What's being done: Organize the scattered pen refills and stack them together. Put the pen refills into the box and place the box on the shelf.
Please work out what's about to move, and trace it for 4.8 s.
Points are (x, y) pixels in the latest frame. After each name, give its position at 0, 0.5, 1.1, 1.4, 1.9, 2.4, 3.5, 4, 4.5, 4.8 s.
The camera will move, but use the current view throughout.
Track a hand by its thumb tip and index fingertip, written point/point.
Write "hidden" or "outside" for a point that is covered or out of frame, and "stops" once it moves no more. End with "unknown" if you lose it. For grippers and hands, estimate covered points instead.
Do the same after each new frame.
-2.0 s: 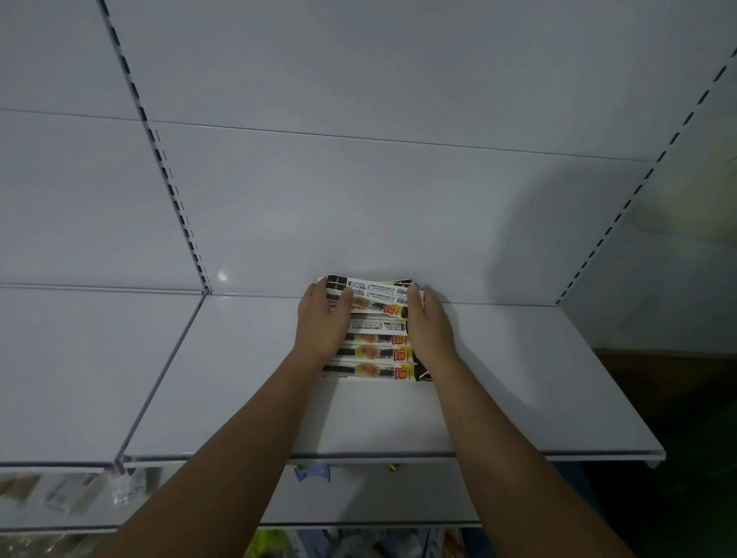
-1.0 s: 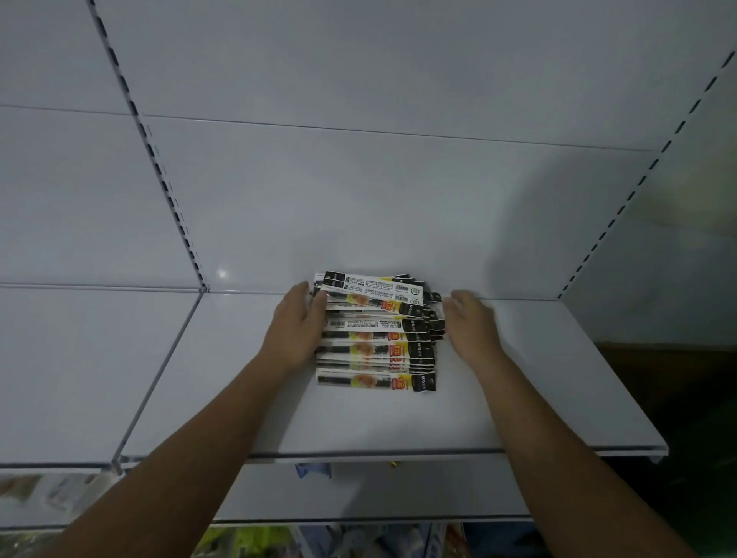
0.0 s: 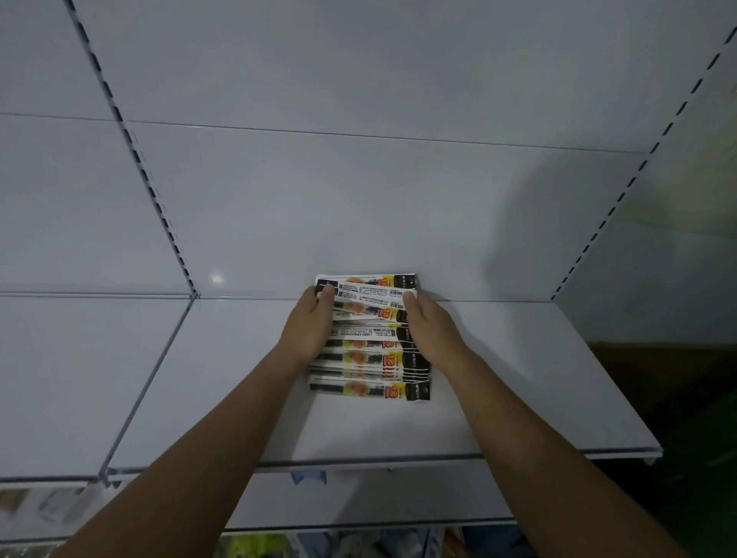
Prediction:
pile of packaged pen refills: (368, 337) (371, 343) (364, 345) (357, 340) (363, 336) (382, 347) (349, 348) (335, 360) stops
bundle of packaged pen refills: hidden hidden hidden hidden hidden hidden (308, 275) (288, 273) (303, 306) (297, 301)
left hand: (328, 286)/(337, 290) (325, 283)/(337, 295) (328, 297)/(346, 296) (353, 335)/(342, 295) (356, 374)/(354, 318) (375, 337)/(380, 318) (311, 285)/(310, 303) (301, 281)/(305, 297) (319, 302)/(321, 336) (300, 317)/(312, 321)
right hand: (408, 292)/(394, 298) (427, 289)/(408, 306) (417, 301)/(405, 304) (394, 354)/(406, 313) (397, 387)/(406, 324) (408, 364)/(413, 337) (371, 322)/(382, 292) (366, 314)/(359, 307) (359, 318)/(374, 276) (369, 349)/(376, 320)

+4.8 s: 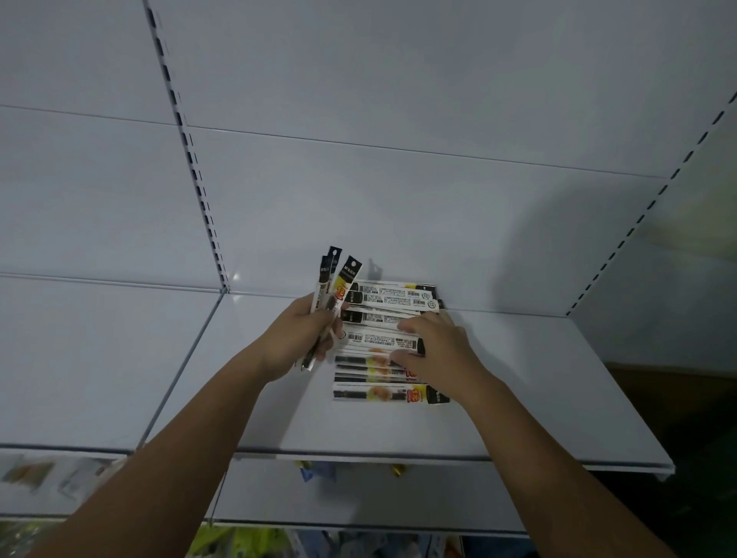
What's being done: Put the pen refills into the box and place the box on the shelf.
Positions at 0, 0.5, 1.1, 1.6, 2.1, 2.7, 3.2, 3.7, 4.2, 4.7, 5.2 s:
bundle of packaged pen refills: (326, 299) (318, 293) (338, 303) (352, 311) (346, 308) (319, 303) (312, 304) (321, 306) (317, 308) stops
bundle of packaged pen refills: hidden hidden hidden hidden hidden (372, 361) (385, 339) (393, 331) (385, 362) (384, 363) (392, 343)
left hand: (328, 315)/(339, 319) (332, 293)/(325, 316) (368, 311)/(358, 336) (353, 329)/(364, 321) (359, 315)/(365, 324) (339, 301)/(334, 316) (334, 301)/(332, 315) (340, 307)/(335, 323) (339, 311)/(331, 325) (337, 310)/(332, 323) (336, 306)/(327, 321)
right hand: (390, 350)/(397, 324) (399, 334)/(398, 325) (381, 321)/(376, 311) (389, 307)/(395, 293) (373, 324)/(370, 318) (379, 368)/(381, 346) (395, 347)/(389, 340) (397, 343)/(403, 339) (384, 376)/(383, 349) (381, 387)/(377, 349) (381, 363)/(388, 351)

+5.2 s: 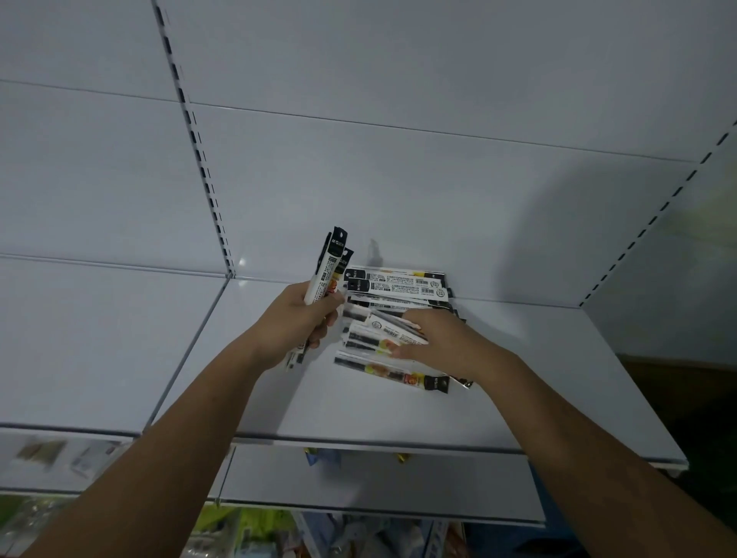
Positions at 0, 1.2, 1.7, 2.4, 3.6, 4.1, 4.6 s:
bundle of packaged pen refills: (320, 290) (364, 276) (399, 292) (323, 276) (329, 267) (344, 276) (311, 296)
bundle of packaged pen refills: (400, 331) (438, 325) (448, 357) (401, 297) (443, 292) (420, 308) (405, 312)
left hand: (342, 293)/(334, 308) (388, 283)/(380, 302) (440, 313)/(441, 309) (370, 271)/(370, 281) (359, 264)/(354, 285) (370, 276)/(365, 299) (341, 296)/(339, 286)
right hand: (387, 352)/(395, 339) (413, 306)/(414, 334) (409, 357)/(423, 375) (418, 335)/(406, 316) (420, 266)/(429, 290) (390, 314)/(391, 335) (379, 321)/(380, 320)

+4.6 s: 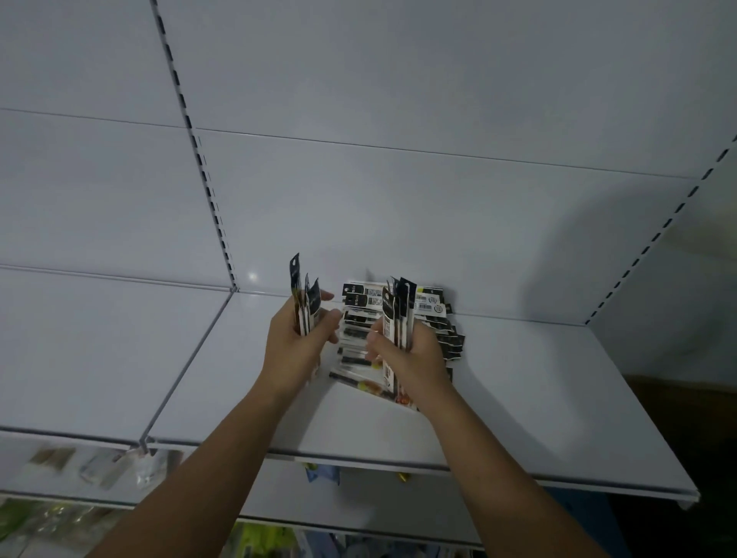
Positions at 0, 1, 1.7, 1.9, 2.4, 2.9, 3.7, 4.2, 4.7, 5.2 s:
bundle of packaged pen refills: (305, 311) (293, 290) outside outside outside outside outside outside outside outside
bundle of packaged pen refills: (398, 328) (393, 302) (137, 362) outside outside outside outside outside outside outside
left hand: (335, 311)/(333, 301) (312, 273)/(313, 297) outside outside outside outside outside outside outside outside
right hand: (372, 336)/(373, 335) (361, 306)/(381, 323) (96, 390)/(132, 402) outside outside outside outside outside outside outside

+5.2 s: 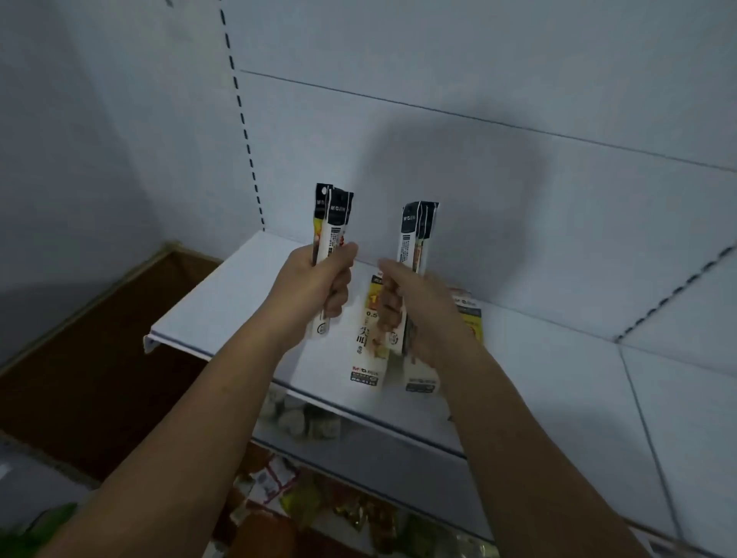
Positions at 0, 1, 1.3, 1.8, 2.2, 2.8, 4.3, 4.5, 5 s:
bundle of packaged pen refills: (329, 250) (466, 277) (454, 284) (447, 282) (452, 283) (501, 294) (522, 307) (529, 306) (545, 307)
bundle of packaged pen refills: (411, 265) (555, 345) (507, 334) (507, 338) (527, 341) (601, 354) outside (698, 261) outside
yellow and white refill box: (468, 326) (468, 326) (464, 362) (465, 364) (484, 363) (521, 346) (538, 360) (544, 361) (556, 358)
left hand: (353, 248)/(339, 269) (493, 287)/(472, 300) (482, 294)/(467, 312) (471, 292)/(457, 315) (478, 293)/(466, 311) (554, 314)/(547, 293) (571, 342)/(567, 311) (577, 338)/(577, 312) (592, 336)/(588, 310)
right hand: (376, 265)/(391, 289) (510, 330)/(534, 361) (457, 355)/(471, 355) (461, 359)/(472, 368) (482, 366)/(493, 363) (560, 349)/(554, 357) (706, 234)/(685, 268) (632, 266)/(637, 264) (706, 280)/(699, 299)

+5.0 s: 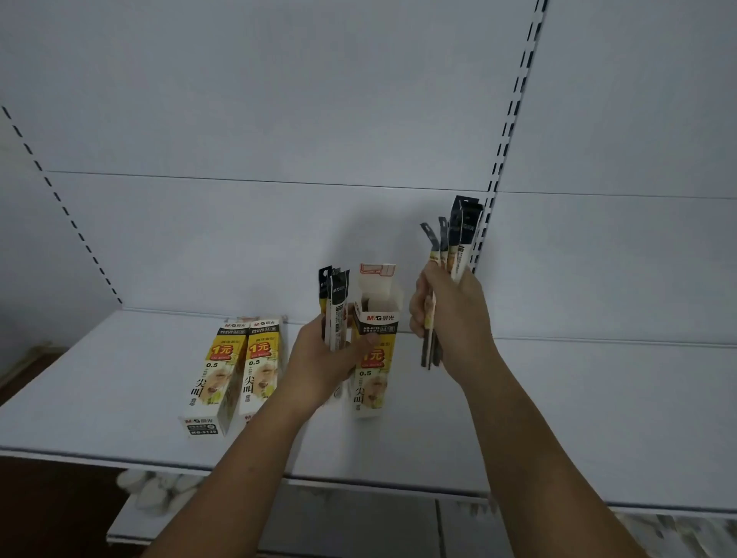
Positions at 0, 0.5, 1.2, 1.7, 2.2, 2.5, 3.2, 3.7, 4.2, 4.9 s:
bundle of packaged pen refills: (453, 267) (444, 272) (451, 268) (437, 234) (424, 259) (428, 257) (448, 238) (472, 223) (429, 249) (447, 257)
yellow and white refill box: (373, 361) (358, 359) (355, 353) (366, 361) (365, 363) stops
right hand: (425, 271)/(421, 287) (424, 264)/(403, 277) (426, 252)/(421, 264) (413, 220)/(411, 239) (388, 262)/(401, 277) (387, 265)/(407, 284) (396, 253)/(411, 241) (432, 219)/(429, 234) (389, 256)/(388, 271) (423, 251)/(407, 268)

